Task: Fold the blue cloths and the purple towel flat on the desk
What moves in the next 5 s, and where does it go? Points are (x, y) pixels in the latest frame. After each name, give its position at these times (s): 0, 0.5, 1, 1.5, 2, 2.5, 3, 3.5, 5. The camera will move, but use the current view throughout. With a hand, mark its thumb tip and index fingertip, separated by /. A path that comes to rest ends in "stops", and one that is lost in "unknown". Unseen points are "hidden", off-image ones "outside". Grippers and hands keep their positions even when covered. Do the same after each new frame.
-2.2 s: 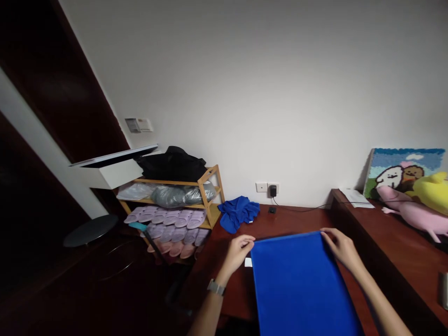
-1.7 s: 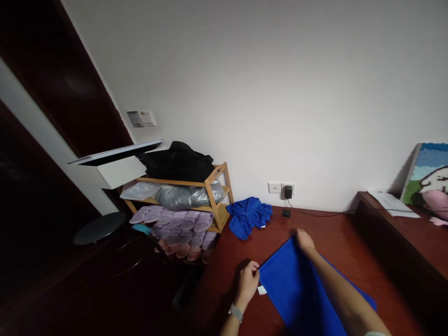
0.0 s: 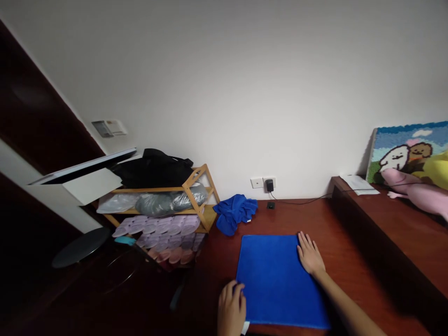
left hand: (239, 294)/(245, 286) (298, 254)/(296, 243) (254, 244)/(252, 233) (269, 241)/(265, 231) (270, 245)/(268, 235) (254, 241)/(252, 232) (305, 250)/(302, 238) (258, 245)/(253, 234) (288, 248)/(284, 236)

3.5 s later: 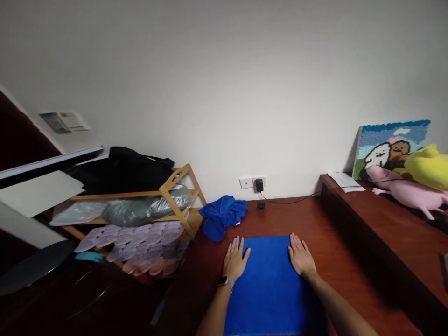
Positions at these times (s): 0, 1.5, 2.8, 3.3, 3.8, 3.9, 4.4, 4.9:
left hand: (248, 250)/(242, 238) (279, 251)/(274, 238) (293, 271)/(289, 255) (242, 273)/(235, 257) (255, 268)/(247, 253) (276, 275)/(271, 255) (250, 288)/(243, 269) (242, 291)/(235, 271)
right hand: (290, 247)/(292, 236) (289, 249)/(291, 237) (293, 263)/(294, 249) (293, 263)/(296, 249) (296, 277)/(298, 260) (296, 277)/(299, 260) (296, 278)/(299, 262) (300, 297)/(302, 276)

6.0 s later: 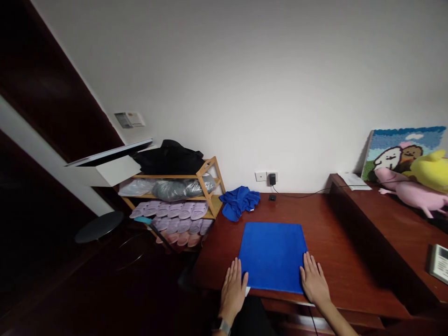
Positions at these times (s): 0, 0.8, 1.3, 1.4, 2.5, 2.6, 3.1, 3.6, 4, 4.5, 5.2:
left hand: (246, 275)/(240, 258) (288, 247)/(284, 234) (255, 240)/(249, 230) (255, 240)/(249, 230) (244, 230)/(239, 223) (236, 237)/(231, 230) (229, 254)/(228, 244) (233, 251)/(233, 243) (300, 282)/(296, 262) (244, 292)/(243, 273) (247, 322)/(247, 300)
right hand: (301, 269)/(305, 256) (298, 251)/(301, 240) (295, 245)/(297, 235) (293, 236)/(295, 227) (294, 234)/(297, 225) (294, 235)/(297, 226) (297, 250)/(301, 239) (300, 279)/(303, 263) (300, 281)/(301, 265) stops

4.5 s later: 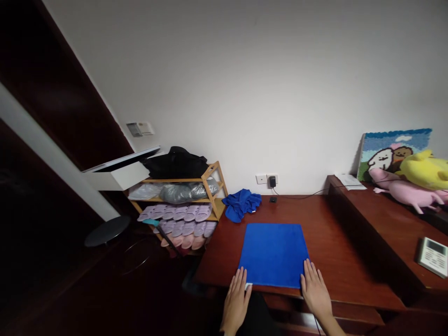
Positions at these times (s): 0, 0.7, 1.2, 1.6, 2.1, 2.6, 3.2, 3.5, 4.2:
left hand: (247, 287)/(246, 269) (250, 314)/(250, 294) (249, 303)/(253, 288) (242, 294)/(247, 279) (240, 296)/(246, 280) (258, 270)/(261, 258) (267, 263)/(262, 251) (250, 268)/(244, 254) (282, 258)/(278, 244)
right hand: (301, 277)/(304, 262) (302, 278)/(304, 263) (301, 277)/(303, 262) (310, 298)/(307, 279) (306, 287)/(306, 271) (300, 264)/(302, 252) (299, 263)/(302, 252) (300, 265)/(303, 253) (298, 254)/(300, 243)

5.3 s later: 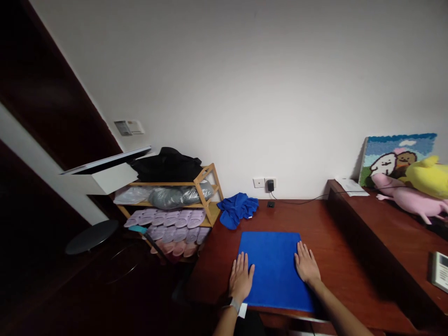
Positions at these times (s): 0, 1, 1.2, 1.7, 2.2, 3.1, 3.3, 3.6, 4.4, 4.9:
left hand: (253, 265)/(246, 253) (252, 249)/(245, 239) (252, 249)/(246, 239) (265, 245)/(260, 234) (272, 242)/(268, 232) (222, 268)/(219, 257) (220, 267)/(219, 257) (221, 266)/(219, 257) (247, 257)/(245, 250) (256, 271)/(251, 256)
right hand: (296, 254)/(298, 243) (295, 253)/(299, 243) (293, 243)/(296, 233) (292, 244)/(295, 235) (293, 244)/(296, 235) (293, 245)/(296, 235) (294, 245)/(297, 236) (298, 271)/(302, 258) stops

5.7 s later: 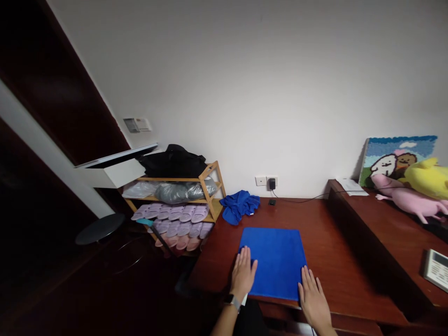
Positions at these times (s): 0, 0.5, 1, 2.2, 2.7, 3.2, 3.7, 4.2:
left hand: (257, 261)/(250, 247) (270, 281)/(265, 263) (246, 282)/(239, 265) (249, 258)/(242, 246) (248, 260)/(242, 247) (267, 252)/(263, 238) (261, 249)/(255, 237) (252, 249)/(246, 237)
right hand: (299, 286)/(301, 270) (299, 288)/(301, 271) (299, 280)/(301, 265) (296, 265)/(299, 253) (292, 249)/(295, 240) (292, 248)/(295, 239) (293, 248)/(296, 239) (292, 242)/(295, 233)

